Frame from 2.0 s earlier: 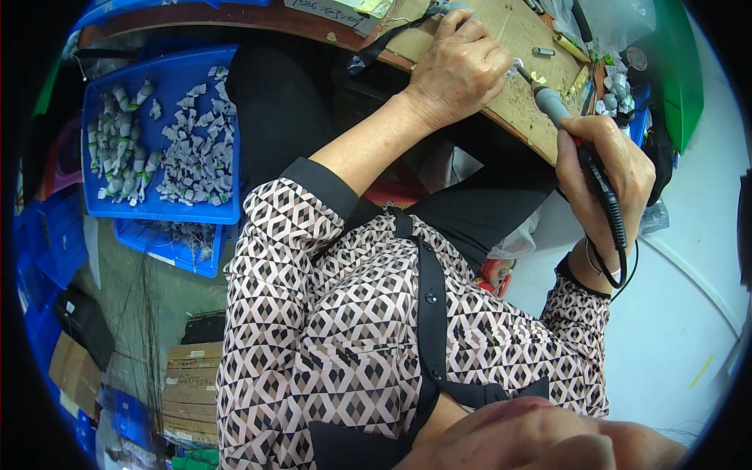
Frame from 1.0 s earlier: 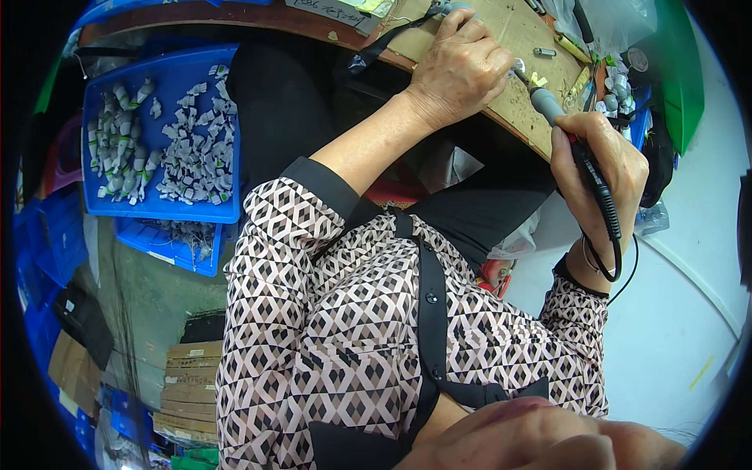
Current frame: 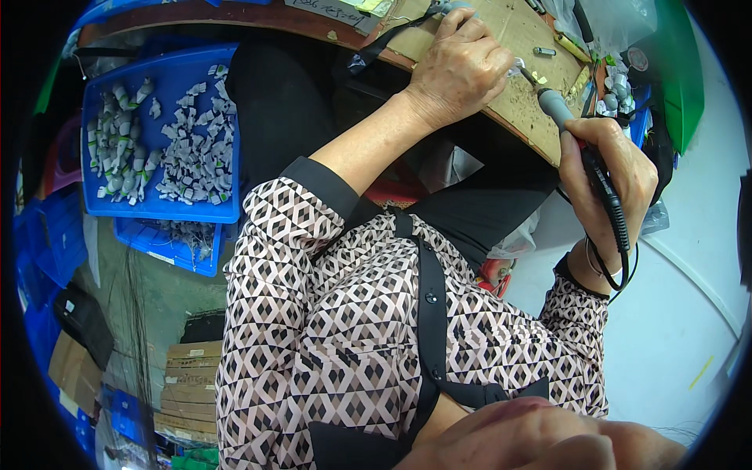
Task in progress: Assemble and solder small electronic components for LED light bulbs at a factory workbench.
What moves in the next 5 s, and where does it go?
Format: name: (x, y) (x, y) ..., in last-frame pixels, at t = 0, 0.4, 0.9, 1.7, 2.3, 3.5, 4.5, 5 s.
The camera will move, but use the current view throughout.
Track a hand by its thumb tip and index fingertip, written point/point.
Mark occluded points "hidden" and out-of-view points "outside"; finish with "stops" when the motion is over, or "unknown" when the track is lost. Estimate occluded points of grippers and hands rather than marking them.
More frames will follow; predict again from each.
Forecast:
gray and black soldering iron: (576, 134) (572, 133) (569, 133) (565, 132) (570, 131) (564, 134) (612, 135) (611, 150)
left hand: (506, 68)/(500, 62) (506, 68)/(501, 62) (505, 68)/(500, 62) (506, 68)/(500, 60) (505, 67)/(501, 57) (505, 68)/(500, 60) (497, 67)/(493, 65) (488, 64)/(488, 63)
right hand: (567, 132)/(573, 130) (563, 130)/(569, 128) (561, 130)/(567, 127) (558, 130)/(564, 128) (563, 133)/(567, 127) (558, 134)/(561, 129) (589, 149)/(622, 140) (588, 161)/(622, 158)

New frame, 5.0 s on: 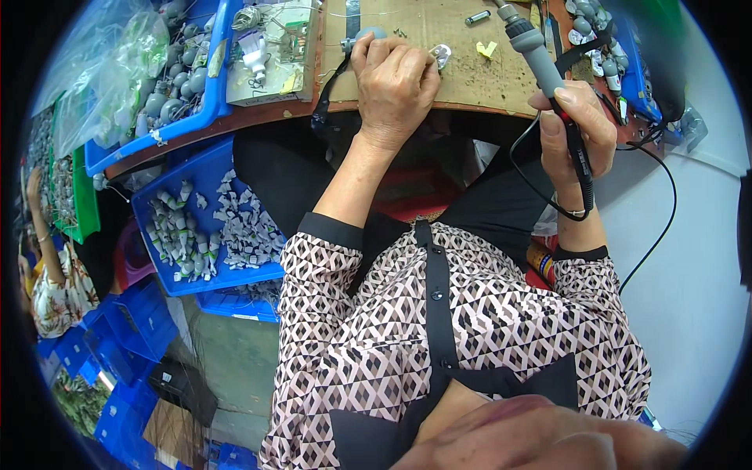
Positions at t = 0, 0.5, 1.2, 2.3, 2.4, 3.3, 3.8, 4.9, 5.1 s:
gray and black soldering iron: (552, 88) (554, 91) (594, 40) hidden hidden hidden hidden hidden hidden
small gray LED bulb: (371, 34) hidden hidden (391, 49) (387, 47) hidden hidden (350, 40) (349, 39)
black-handled cutting pliers: (611, 107) (611, 107) hidden (591, 100) (588, 97) (555, 88) (490, 71) hidden hidden
right hand: (537, 113)/(564, 90) (540, 115)/(568, 92) (584, 22)/(588, 10) (587, 107)/(601, 89) (586, 105)/(599, 87) (529, 95)/(543, 68) (482, 81)/(491, 66) (473, 71)/(477, 61) (465, 69)/(467, 61)

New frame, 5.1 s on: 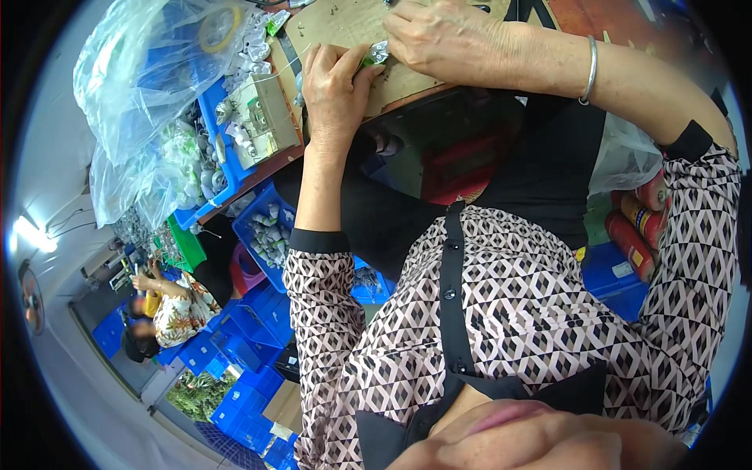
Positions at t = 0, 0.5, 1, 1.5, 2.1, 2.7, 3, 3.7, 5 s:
small gray LED bulb: (300, 82) hidden hidden hidden hidden (339, 74) (335, 76) (341, 71) hidden
black-handled cutting pliers: hidden (396, 49) (394, 49) (392, 49) (404, 28) (419, 2) (411, 13) (402, 45) (394, 45)
left hand: (376, 68)/(367, 48) (372, 69)/(362, 47) (374, 66)/(362, 46) (372, 66)/(362, 46) (371, 65)/(363, 46) (374, 60)/(348, 39) (367, 62)/(340, 70) (363, 58)/(351, 58) (363, 50)/(356, 53)
right hand: (411, 49)/(412, 38) (404, 47)/(412, 28) (409, 53)/(412, 41) (405, 54)/(416, 42) (406, 50)/(405, 38) (401, 26)/(410, 1) (405, 37)/(403, 12) (405, 53)/(420, 29) (418, 49)/(424, 46)

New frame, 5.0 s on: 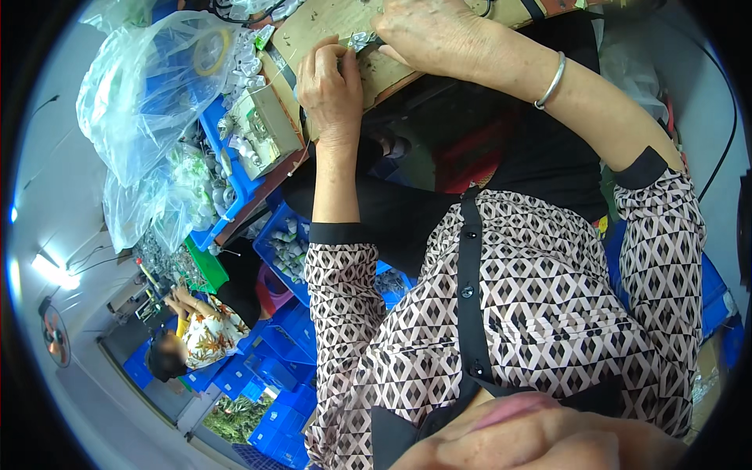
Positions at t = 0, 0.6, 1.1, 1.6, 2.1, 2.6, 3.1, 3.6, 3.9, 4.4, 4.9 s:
green and white plastic bulb part: (360, 41) (354, 39) (349, 41) (343, 46) (342, 49) (342, 57) (350, 48) (354, 51) (355, 49) (351, 52) (336, 52)
black-handled cutting pliers: (378, 39) (377, 36) (366, 39) hidden hidden hidden (411, 50) (407, 44) (409, 34) (408, 48) outside
left hand: (350, 50)/(343, 53) (351, 53)/(342, 52) (351, 56)/(340, 52) (343, 59)/(330, 52) (345, 61)/(334, 51) (344, 69)/(332, 53) (356, 59)/(343, 43) (360, 57)/(350, 40) (360, 56)/(350, 39) (355, 61)/(343, 45) (345, 60)/(324, 50)
right hand: (402, 39)/(408, 35) (396, 30)/(404, 24) (389, 33)/(395, 28) (382, 36)/(385, 31) (381, 40)/(383, 35) (370, 50)/(397, 32) (362, 20)/(391, 42) (365, 28)/(394, 46) (367, 31)/(396, 47) (368, 37)/(403, 56) outside

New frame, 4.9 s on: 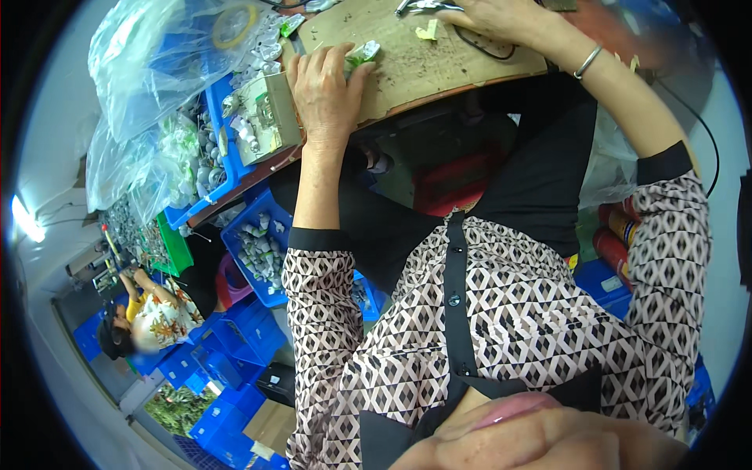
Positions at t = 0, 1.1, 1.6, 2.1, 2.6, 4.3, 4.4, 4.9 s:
small gray LED bulb: hidden (291, 96) (279, 101) (345, 77) hidden (357, 66) stops
green and white plastic bulb part: (363, 54) (587, 101) hidden hidden hidden hidden hidden hidden
black-handled cutting pliers: (432, 6) outside outside outside outside (407, 13) (405, 11) outside
left hand: (369, 64)/(353, 49) (332, 76)/(319, 70) (328, 76)/(317, 68) (353, 76)/(343, 63) (351, 66)/(350, 48) (408, 38)/(390, 49) (406, 38)/(389, 50) (394, 57)/(357, 36)
right hand: (444, 21)/outside (584, 107)/(589, 100) (585, 109)/(587, 106) (575, 97)/(572, 97) (379, 46)/(387, 37) (420, 28)/(428, 32) (419, 28)/(428, 31) (550, 3)/outside

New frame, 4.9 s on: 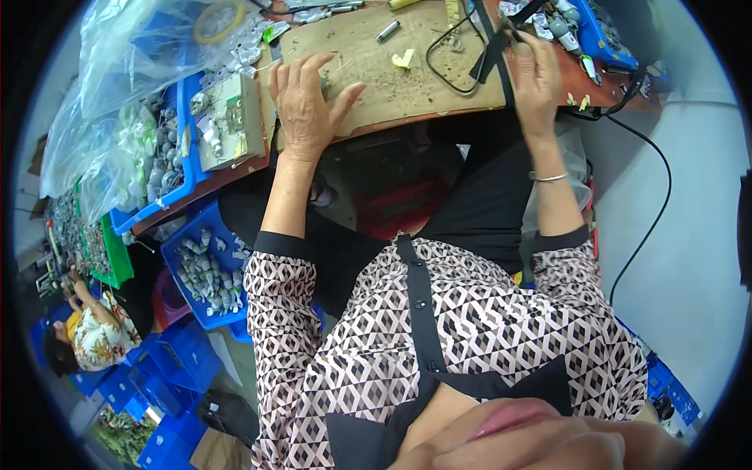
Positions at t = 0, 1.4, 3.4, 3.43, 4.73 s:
black-handled cutting pliers: (511, 32) hidden (527, 54) stops
left hand: (363, 80)/(334, 55) (341, 79)/(338, 75) stops

